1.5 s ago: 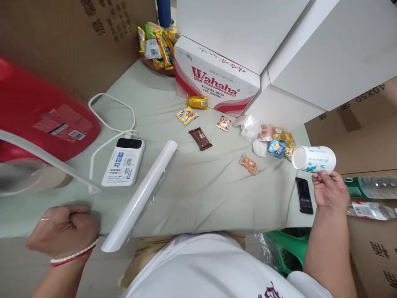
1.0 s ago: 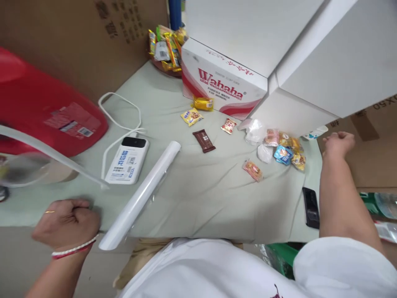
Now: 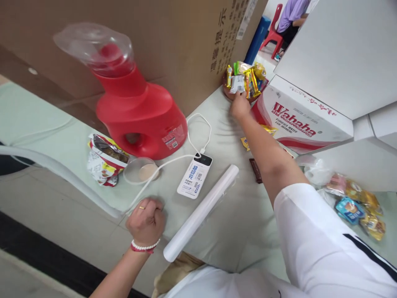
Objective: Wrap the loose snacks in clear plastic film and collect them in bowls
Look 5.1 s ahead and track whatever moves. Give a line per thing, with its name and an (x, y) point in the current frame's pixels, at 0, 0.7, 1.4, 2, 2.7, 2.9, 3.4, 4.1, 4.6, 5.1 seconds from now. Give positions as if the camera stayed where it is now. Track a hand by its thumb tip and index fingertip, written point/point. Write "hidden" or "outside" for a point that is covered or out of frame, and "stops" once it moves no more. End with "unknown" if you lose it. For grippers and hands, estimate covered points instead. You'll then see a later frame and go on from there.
translucent pink bowl: (243, 89) (257, 148) (292, 151) outside (396, 284) (380, 276) (394, 294) stops
roll of clear plastic film: (202, 213) (202, 213) (202, 213) (204, 220) (210, 192) (208, 195) (220, 220) (221, 218) (225, 226) (220, 220)
bunch of assorted snack packets: (246, 80) (264, 138) (279, 168) stops
left hand: (153, 209)/(161, 212) (158, 207)/(160, 204) (158, 203)/(161, 203) (177, 274)/(188, 275) (210, 213)/(199, 194) (217, 211)/(204, 200) (234, 238)/(221, 225) (238, 235)/(221, 224) (242, 242)/(226, 229) (238, 236)/(221, 225)
right hand: (233, 101)/(235, 95) (257, 157)/(252, 156) (304, 177)/(310, 181) outside outside/(374, 295) outside/(359, 292) (251, 235)/(245, 228) (265, 219)/(254, 221) (261, 216)/(254, 218) (242, 254)/(233, 238)

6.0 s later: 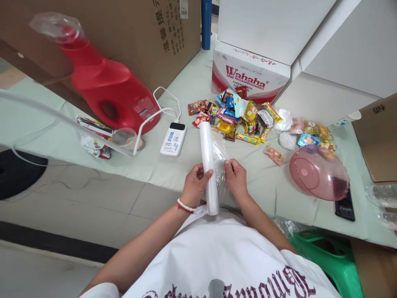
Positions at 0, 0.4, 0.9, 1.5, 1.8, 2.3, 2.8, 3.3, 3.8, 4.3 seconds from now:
roll of clear plastic film: (208, 168) (210, 169) (212, 171) (200, 173) (200, 178) (189, 175) (190, 172) (194, 172) stops
sheet of clear plastic film: (221, 166) (218, 170) (239, 169) (240, 175) (243, 179) (238, 178) (235, 175) (243, 174) (242, 169) (240, 180)
yellow snack packet: (251, 111) (251, 111) (251, 111) (251, 111) (251, 111) (251, 111) (251, 111) (251, 111) (265, 101) hidden
left hand: (213, 170)/(208, 167) (214, 163)/(214, 166) (218, 174)/(212, 169) (202, 164)/(202, 171) (209, 179)/(201, 175) (201, 175)/(190, 172) (196, 171)/(193, 156) (225, 182)/(234, 175) stops
right hand: (226, 160)/(224, 170) (219, 162)/(220, 169) (265, 157)/(263, 162) (283, 171)/(280, 177) (287, 174)/(283, 180) (283, 175)/(280, 182) (274, 178)/(273, 184) (277, 124)/(277, 131) (260, 103)/(266, 100) (227, 132)/(227, 121)

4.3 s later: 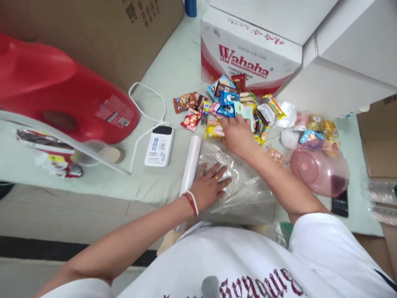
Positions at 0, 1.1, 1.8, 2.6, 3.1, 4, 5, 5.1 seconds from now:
roll of clear plastic film: (189, 179) (188, 178) (189, 177) (162, 174) (179, 177) (180, 181) stops
sheet of clear plastic film: (239, 186) (228, 185) (231, 185) (228, 178) (238, 179) (241, 183) (245, 174) (245, 174)
yellow snack packet: hidden (245, 168) (235, 186) (257, 184) stops
yellow snack packet: (215, 130) (239, 173) (230, 189) hidden hidden (245, 194) stops
left hand: (224, 192)/(231, 180) (197, 171)/(190, 155) (198, 167)/(187, 153) (179, 167)/(159, 149) (191, 167)/(184, 146) (221, 204)/(227, 203) (220, 169)/(216, 167) (217, 168)/(212, 162)
right hand: (224, 136)/(222, 121) (243, 176)/(247, 162) (228, 186)/(227, 163) (212, 175)/(219, 155) (214, 172)/(219, 158) (257, 221)/(255, 209) (270, 184)/(270, 190) (271, 184)/(270, 189)

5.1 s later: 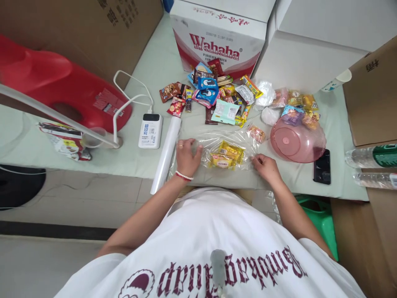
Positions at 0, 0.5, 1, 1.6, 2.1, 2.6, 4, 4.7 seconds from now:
sheet of clear plastic film: (227, 151) (228, 151) (227, 152) (224, 157) (225, 157) (225, 156) (232, 157) (220, 155)
yellow snack packet: (231, 151) (231, 151) (232, 152) (229, 153) (230, 153) (230, 152) (234, 152) (221, 152)
left hand: (200, 145)/(196, 142) (222, 169)/(232, 160) (223, 164)/(230, 155) (221, 165)/(228, 161) (210, 149)/(206, 132) (195, 157)/(197, 161) (225, 162)/(229, 153) (216, 152)/(215, 144)
right hand: (252, 157)/(254, 163) (256, 156)/(256, 159) (231, 139)/(232, 131) (230, 164)/(221, 158) (231, 165)/(221, 159) (231, 163)/(220, 158) (251, 165)/(253, 162) (227, 153)/(221, 148)

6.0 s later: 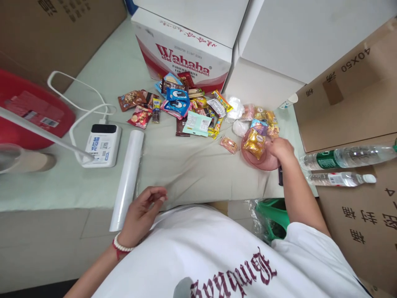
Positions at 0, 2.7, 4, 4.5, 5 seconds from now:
sheet of clear plastic film: (255, 144) (266, 150) hidden hidden hidden
yellow snack packet: (256, 142) (264, 149) (264, 149) (264, 149) hidden
film-wrapped pink snack bundle: (248, 113) (259, 107) (258, 137) stops
film-wrapped gold snack bundle: (260, 114) hidden (256, 111) (290, 130) (260, 157)
right hand: (264, 138)/(267, 141) (254, 107)/(256, 103) (249, 114)/(256, 109) (286, 134)/(288, 121) (261, 165)/(261, 161)

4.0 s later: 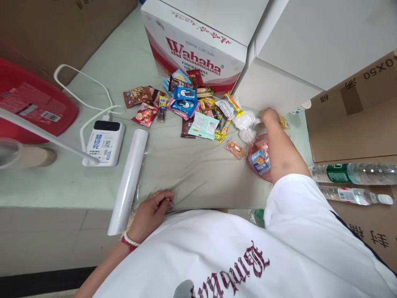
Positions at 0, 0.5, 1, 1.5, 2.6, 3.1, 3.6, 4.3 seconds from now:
film-wrapped gold snack bundle: (265, 115) (303, 140) (267, 166) (271, 168) stops
film-wrapped yellow snack bundle: (283, 139) (283, 139) (283, 139) (283, 141) (283, 161) (285, 166) stops
film-wrapped gold and blue snack bundle: (283, 122) (283, 122) (283, 122) (283, 122) (283, 122) (278, 120) (305, 110) (284, 149)
left hand: (170, 199)/(174, 200) (169, 198)/(174, 199) (170, 198)/(174, 198) (171, 197)/(175, 199) (170, 198)/(175, 198) (170, 198)/(174, 200) (169, 198)/(174, 199) (117, 214)/(125, 207)
right hand: (258, 118)/(266, 113) (299, 145)/(302, 131) (268, 174)/(268, 170) (276, 134)/(282, 134) (279, 157)/(290, 152) (272, 124)/(284, 114) (296, 120)/(307, 102) (283, 143)/(290, 139)

